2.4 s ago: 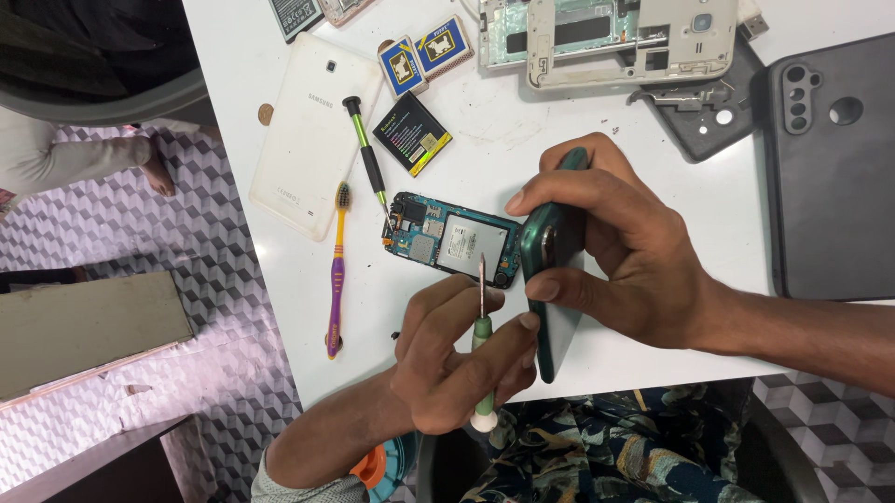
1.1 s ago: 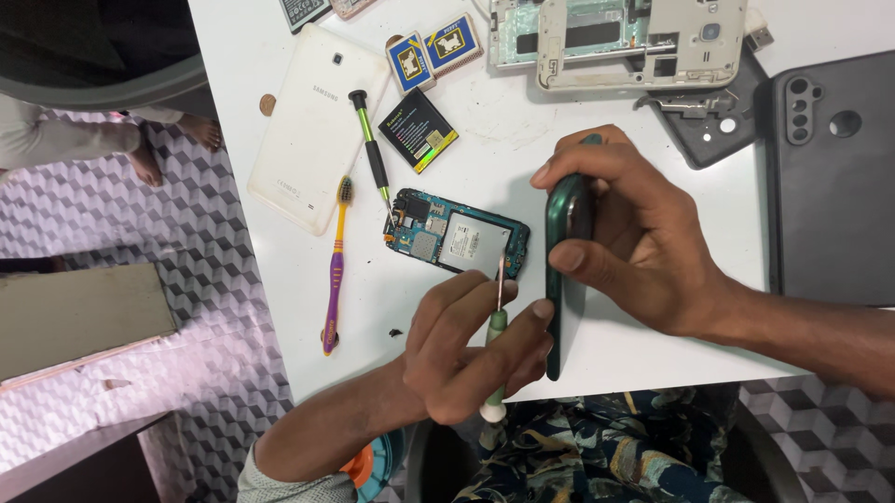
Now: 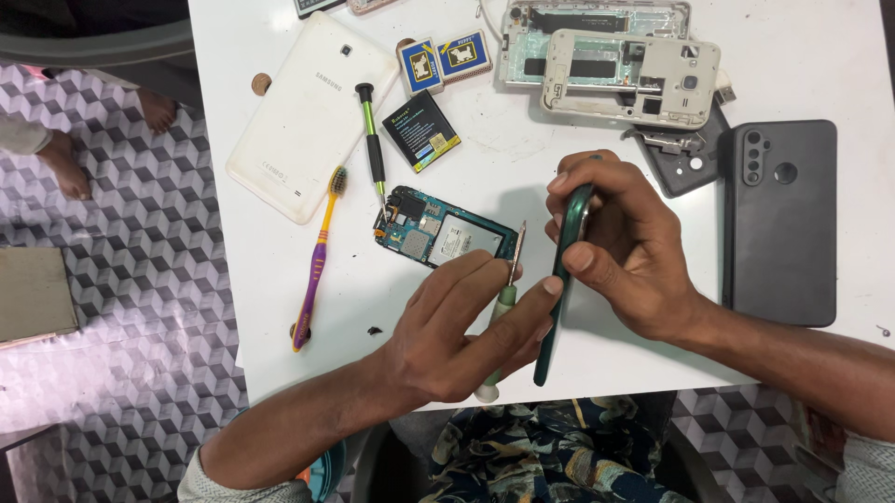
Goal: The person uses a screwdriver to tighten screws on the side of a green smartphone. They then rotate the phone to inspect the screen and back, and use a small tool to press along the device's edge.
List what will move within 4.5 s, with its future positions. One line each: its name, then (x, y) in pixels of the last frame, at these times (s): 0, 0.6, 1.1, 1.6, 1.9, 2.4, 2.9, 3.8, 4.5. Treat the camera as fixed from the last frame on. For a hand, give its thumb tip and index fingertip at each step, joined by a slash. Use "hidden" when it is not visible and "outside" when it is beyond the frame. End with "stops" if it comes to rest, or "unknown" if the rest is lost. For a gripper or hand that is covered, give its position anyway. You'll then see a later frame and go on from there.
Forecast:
green smartphone: (559, 279) (561, 279) (565, 280) (590, 266) (587, 262) (582, 262) (582, 262) (588, 252) (591, 251)
pale green and white screwdriver: (502, 314) (508, 318) (497, 332) (496, 308) (467, 230) (445, 159) (435, 161) (424, 252) (407, 179)
left hand: (541, 319)/(551, 285) (540, 317)/(553, 289) (533, 323)/(534, 310) (525, 281)/(523, 268) (463, 201)/(468, 166) (443, 180)/(431, 130) (417, 200)/(425, 145) (443, 237)/(422, 254) (421, 175)/(417, 143)
right hand: (570, 263)/(558, 191) (573, 264)/(560, 192) (576, 257)/(560, 190) (602, 203)/(599, 149) (579, 200)/(590, 148) (577, 197)/(581, 144) (574, 195)/(582, 143) (577, 184)/(585, 134) (585, 182)/(587, 134)

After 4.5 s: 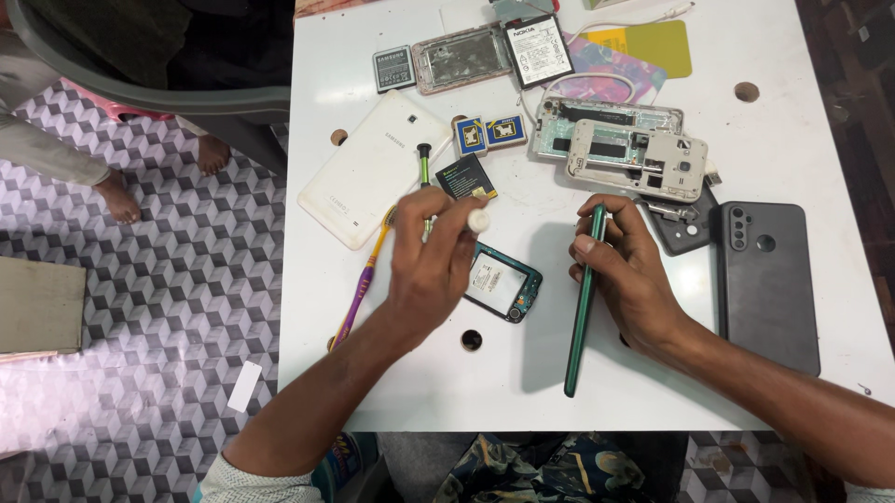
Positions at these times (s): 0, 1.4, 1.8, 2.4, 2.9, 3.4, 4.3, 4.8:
green smartphone: (585, 300) (582, 311) (581, 309) (588, 312) (583, 320) (605, 329) stops
pale green and white screwdriver: (459, 226) (498, 223) stops
black and metallic green screwdriver: (425, 182) (425, 182) (422, 174) (421, 189) (504, 302) (522, 338) (530, 363) (527, 372)
left hand: (468, 226)/(477, 199) (441, 215)/(437, 191) (430, 218)/(422, 182) (447, 195)/(424, 186) (524, 319)/(523, 302) (547, 365)/(553, 338) (561, 386)/(570, 359) (564, 386)/(569, 364)
right hand: (582, 246)/(581, 217) (576, 256)/(577, 225) (575, 255)/(576, 225) (587, 255)/(583, 229) (590, 265)/(570, 241) (614, 270)/(583, 259) (621, 285)/(581, 275) (616, 289)/(576, 276)

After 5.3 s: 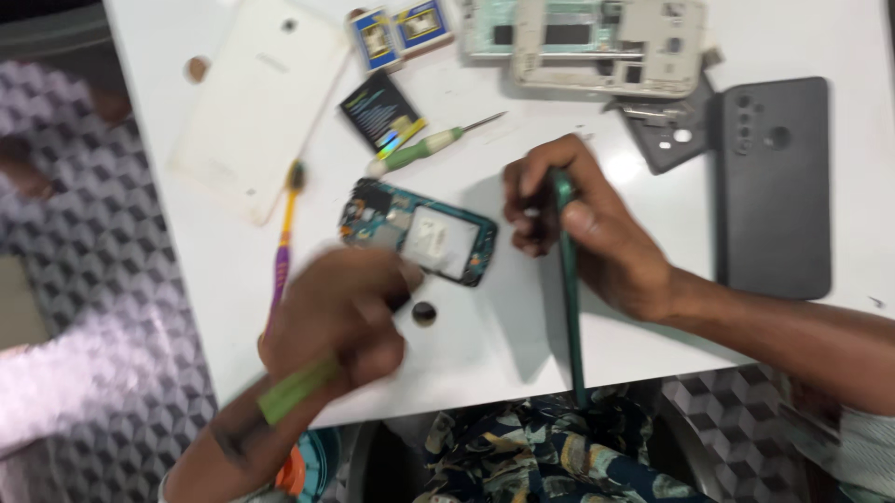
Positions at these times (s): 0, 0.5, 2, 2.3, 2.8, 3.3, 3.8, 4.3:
green smartphone: (569, 284) (542, 256) (555, 300) (550, 281) (525, 284) (510, 240) (474, 204) (474, 204)
black and metallic green screwdriver: (329, 370) (256, 137) (312, 163) stops
left hand: (403, 287)/(420, 262) (285, 124)/(194, 32) (504, 289)/(508, 296) (478, 288)/(476, 269) (506, 341)/(485, 259) (509, 301)/(500, 215) (435, 224)/(453, 156) (431, 221)/(466, 155)
right hand: (569, 225)/(536, 191) (547, 163)/(531, 144) (588, 232)/(554, 163) (587, 216)/(555, 145) (554, 242)/(530, 164) (571, 158)/(530, 96) (715, 127)/(518, 61) (583, 185)/(534, 53)

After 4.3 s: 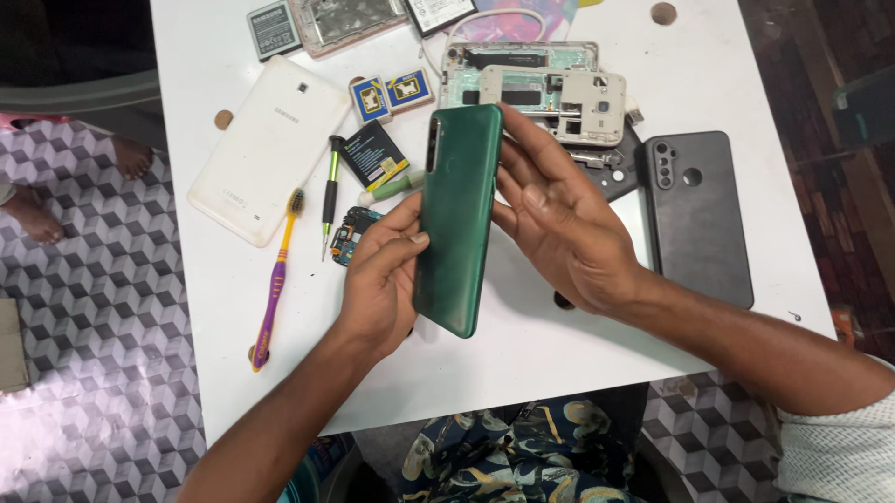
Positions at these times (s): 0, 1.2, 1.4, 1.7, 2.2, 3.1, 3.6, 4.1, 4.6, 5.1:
green smartphone: (457, 219) (467, 229) (474, 237) (479, 243) (477, 248) (479, 222) (445, 200) (475, 224) (467, 235) (461, 229)
left hand: (423, 238)/(452, 189) (429, 247)/(460, 196) (432, 255)/(463, 199) (435, 258)/(469, 202) (432, 263)/(469, 210) (479, 309)/(449, 199) (396, 228)/(439, 182) (390, 259)/(396, 190) (386, 254)/(401, 197) (384, 257)/(406, 201)
right hand: (531, 189)/(497, 108) (515, 211)/(500, 107) (516, 226)/(492, 111) (522, 225)/(493, 114) (517, 233)/(492, 116) (506, 226)/(502, 120) (557, 159)/(506, 115) (534, 194)/(454, 200) (515, 226)/(447, 227) (513, 236)/(448, 212)

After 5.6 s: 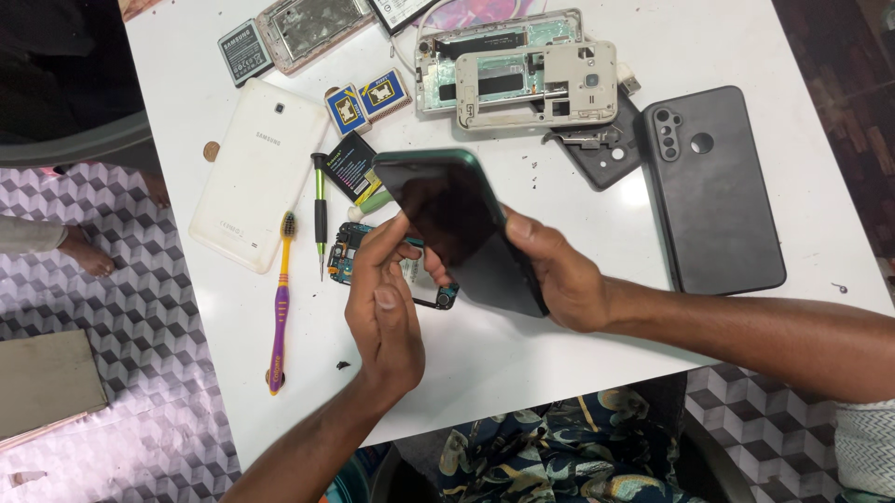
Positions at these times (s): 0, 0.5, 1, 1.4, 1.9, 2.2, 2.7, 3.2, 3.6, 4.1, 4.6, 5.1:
left hand: (380, 284)/(401, 214) (386, 291)/(410, 213) (388, 292)/(407, 212) (379, 294)/(406, 210) (384, 300)/(411, 214) (387, 301)/(411, 214) (394, 292)/(418, 211) (387, 284)/(423, 208) (392, 278)/(418, 208) (389, 275)/(422, 202) (393, 275)/(422, 201) (489, 318)/(429, 200)
right hand: (515, 216)/(438, 239) (522, 201)/(434, 229) (525, 206)/(456, 242) (533, 216)/(466, 239) (531, 240)/(459, 246) (518, 242)/(449, 244) (517, 231)/(446, 250) (519, 224)/(444, 239) (520, 218)/(450, 229) (539, 219)/(451, 214) (516, 229)/(445, 227) (503, 244)/(445, 201)

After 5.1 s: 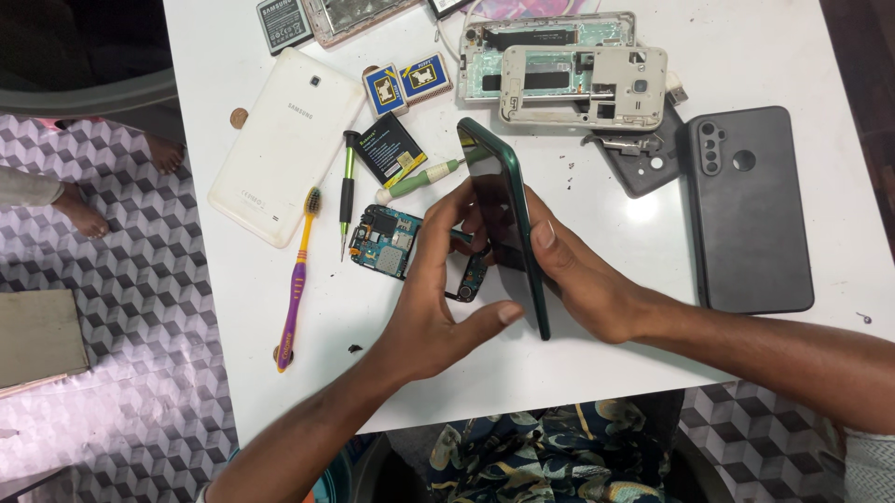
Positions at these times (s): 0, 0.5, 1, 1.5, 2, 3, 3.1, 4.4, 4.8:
green smartphone: (509, 224) (500, 224) (510, 193) (485, 199) (524, 231) (515, 256) (515, 254) (448, 201) (452, 202)
left hand: (519, 309)/(467, 183) (526, 310)/(459, 183) (485, 257)/(445, 168) (433, 249)/(426, 170) (484, 281)/(486, 214) (471, 300)/(511, 233) (469, 297)/(509, 235) (407, 213)/(396, 141) (412, 212)/(402, 141)
right hand: (548, 232)/(480, 186) (547, 222)/(474, 206) (583, 157)/(507, 161) (639, 94)/(534, 87) (620, 101)/(523, 155) (722, 88)/(602, 102) (722, 90)/(601, 99) (494, 255)/(507, 184) (492, 254)/(510, 196)

